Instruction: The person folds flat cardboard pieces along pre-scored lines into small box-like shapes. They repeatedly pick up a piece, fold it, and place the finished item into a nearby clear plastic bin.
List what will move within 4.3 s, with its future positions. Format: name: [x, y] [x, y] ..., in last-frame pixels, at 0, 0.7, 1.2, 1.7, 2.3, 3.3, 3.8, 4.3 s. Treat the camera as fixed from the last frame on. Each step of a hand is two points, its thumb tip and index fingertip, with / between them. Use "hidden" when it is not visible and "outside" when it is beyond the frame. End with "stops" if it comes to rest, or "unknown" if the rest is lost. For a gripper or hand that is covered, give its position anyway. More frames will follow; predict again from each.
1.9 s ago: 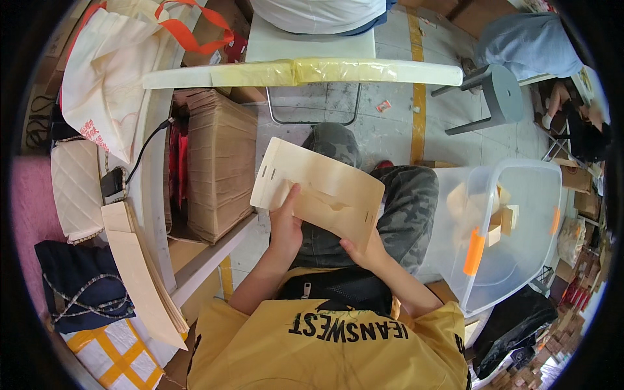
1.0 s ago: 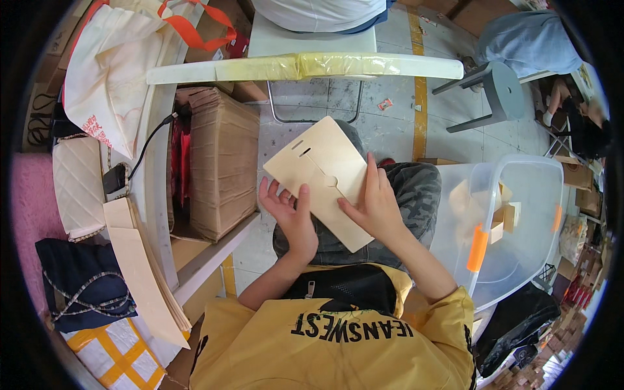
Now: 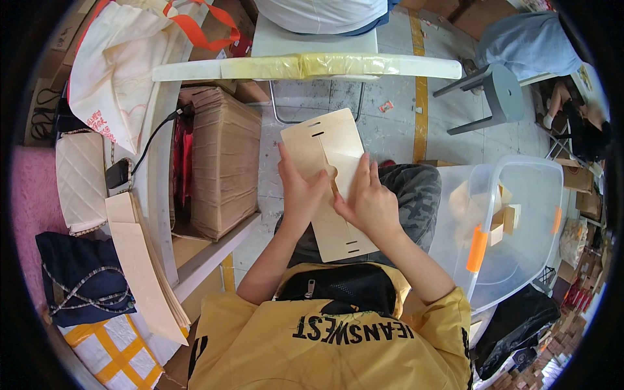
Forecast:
cream die-cut cardboard piece: [331, 185] [329, 204] [330, 208] [335, 213] [337, 207] [346, 186] [345, 185] [335, 172]
left hand: [322, 172]/[278, 142] [321, 205]/[310, 185] [325, 210]/[313, 195] [327, 215]/[329, 186] [331, 201]/[340, 196] [343, 187]/[353, 186] [277, 231]/[281, 204] [289, 192]/[288, 179]
right hand: [340, 195]/[371, 155] [339, 223]/[352, 186] [342, 228]/[356, 190] [350, 224]/[376, 181] [376, 166]/[368, 166] [370, 180]/[382, 177] [392, 187]/[389, 179] [371, 195]/[378, 177]

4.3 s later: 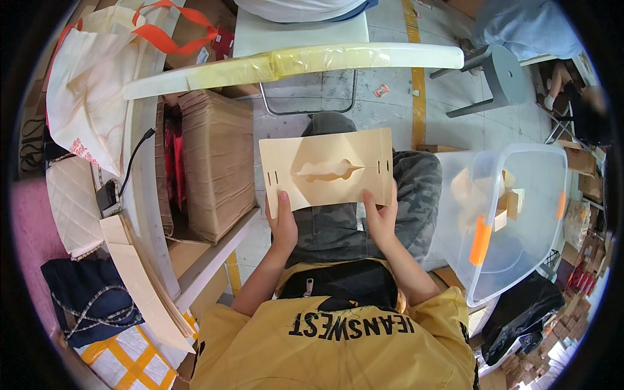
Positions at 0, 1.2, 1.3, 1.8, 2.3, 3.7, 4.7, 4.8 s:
cream die-cut cardboard piece: [328, 170] [326, 178] [323, 181] [336, 187] [401, 216] hidden hidden hidden
cream die-cut cardboard piece: [141, 286] [141, 286] [141, 286] [141, 286] [141, 286] [147, 292] [330, 230] [330, 229]
left hand: [281, 193]/[280, 179] [309, 195]/[308, 168] [305, 188]/[301, 171] [307, 171]/[310, 173] [375, 193]/[378, 191] [169, 279]/[147, 274] [357, 225]/[368, 200] [361, 225]/[373, 202]
right hand: [368, 191]/[374, 172] [348, 173]/[353, 144] [346, 175]/[350, 160] [366, 168]/[363, 172] [433, 210]/[429, 212] [370, 216]/[366, 215] [386, 225]/[377, 212] [386, 226]/[378, 213]

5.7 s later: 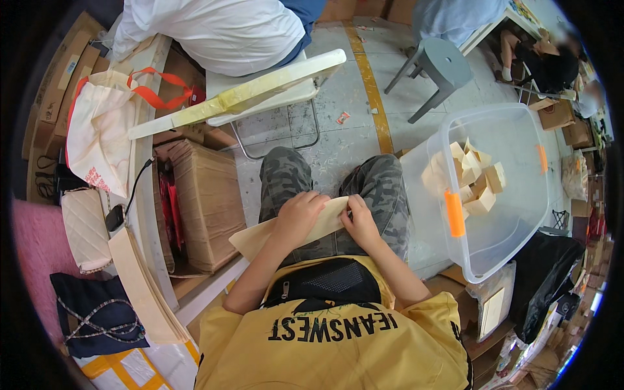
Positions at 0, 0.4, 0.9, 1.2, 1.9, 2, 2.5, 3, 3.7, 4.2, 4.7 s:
cream die-cut cardboard piece: [293, 227] [292, 225] [305, 234] [305, 237] [305, 239] [305, 241] [305, 239] [310, 237] [308, 227] [339, 191] [356, 198]
left hand: [323, 208]/[325, 199] [319, 206]/[322, 197] [308, 207]/[310, 197] [314, 212]/[315, 202] [317, 214]/[318, 205] [319, 216]/[320, 206] [321, 217]/[322, 207] [317, 214]/[319, 205] [314, 202]/[311, 183] [281, 198]/[286, 191] [293, 203]/[293, 202]
right hand: [344, 211]/[348, 207] [343, 210]/[343, 197] [348, 218]/[344, 215] [351, 215]/[356, 212] [347, 226]/[348, 219] [347, 225]/[351, 217] [350, 228]/[355, 219] [355, 224]/[347, 213] [361, 207]/[353, 206] [400, 189]/[394, 182] [420, 197]/[414, 192]

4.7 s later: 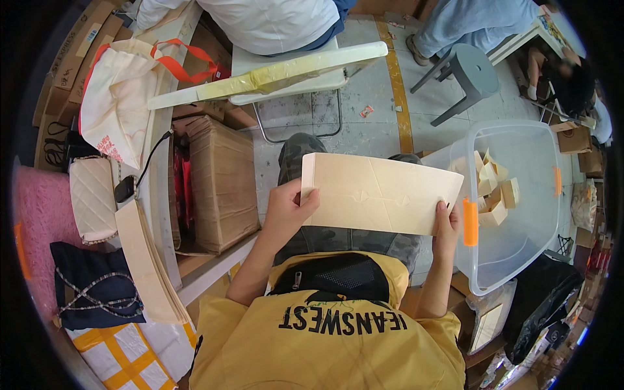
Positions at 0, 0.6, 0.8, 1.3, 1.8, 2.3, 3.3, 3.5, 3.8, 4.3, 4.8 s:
cream die-cut cardboard piece: [380, 194] [393, 196] [395, 197] [395, 196] [394, 199] [392, 205] [391, 204] [391, 205] [393, 198] [392, 198] [381, 182]
left hand: [316, 191]/[315, 190] [320, 190]/[327, 172] [320, 197]/[329, 181] [322, 192]/[327, 178] [313, 198]/[329, 176] [322, 212]/[339, 195] [329, 203]/[335, 193] [330, 200]/[337, 191] [330, 202]/[338, 193] [339, 197]/[346, 185] [360, 210]/[363, 188]
right hand: [441, 202]/[435, 196] [452, 206]/[448, 197] [455, 205]/[451, 195] [455, 205]/[449, 199] [454, 206]/[450, 190] [445, 198]/[437, 189] [446, 201]/[438, 193] [445, 201]/[438, 194] [445, 199]/[438, 191] [445, 198]/[437, 191] [440, 198]/[437, 185]

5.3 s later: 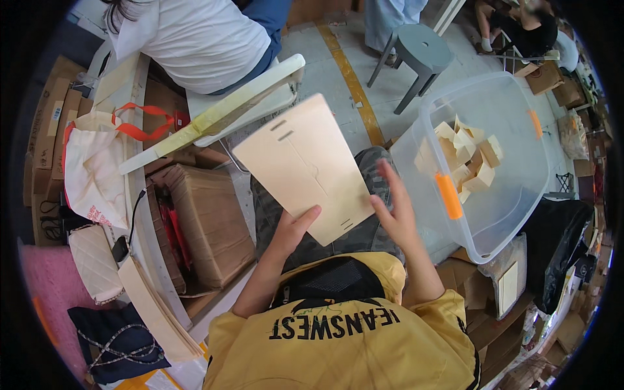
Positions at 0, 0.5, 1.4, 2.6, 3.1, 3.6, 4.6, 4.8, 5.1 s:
cream die-cut cardboard piece: [310, 172] [310, 183] [323, 203] [266, 186] [281, 193] [292, 196] [296, 198] stops
left hand: [318, 206]/[318, 192] [281, 197]/[259, 178] [330, 233]/[328, 207] [275, 179]/[274, 175] [309, 218]/[311, 207] [323, 226]/[322, 211] [318, 250]/[312, 219] [317, 250]/[314, 222] [317, 251]/[318, 224]
right hand: [370, 198]/[387, 161] [350, 196]/[333, 195] [352, 207]/[331, 185] [311, 229]/[308, 213] [320, 231]/[319, 224] [317, 224]/[343, 170] [304, 199]/[310, 161] stops

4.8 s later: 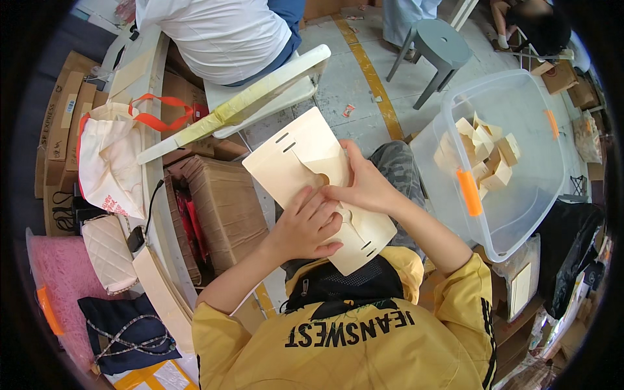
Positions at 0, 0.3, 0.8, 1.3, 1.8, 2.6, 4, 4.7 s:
cream die-cut cardboard piece: [321, 190] [323, 194] [324, 203] [321, 203] [325, 201] [315, 198] [331, 196] [322, 189]
left hand: [339, 243]/[337, 214] [339, 244]/[341, 217] [336, 247]/[337, 220] [334, 251]/[342, 231] [337, 247]/[341, 229] [328, 237]/[318, 225] [346, 226]/[343, 202] [343, 217]/[317, 179]
right hand: [326, 190]/[336, 148] [325, 194]/[333, 150] [322, 201]/[331, 158] [323, 206]/[327, 162] [326, 201]/[338, 163] [319, 194]/[341, 150] [364, 235]/[362, 218] [351, 219]/[352, 201]

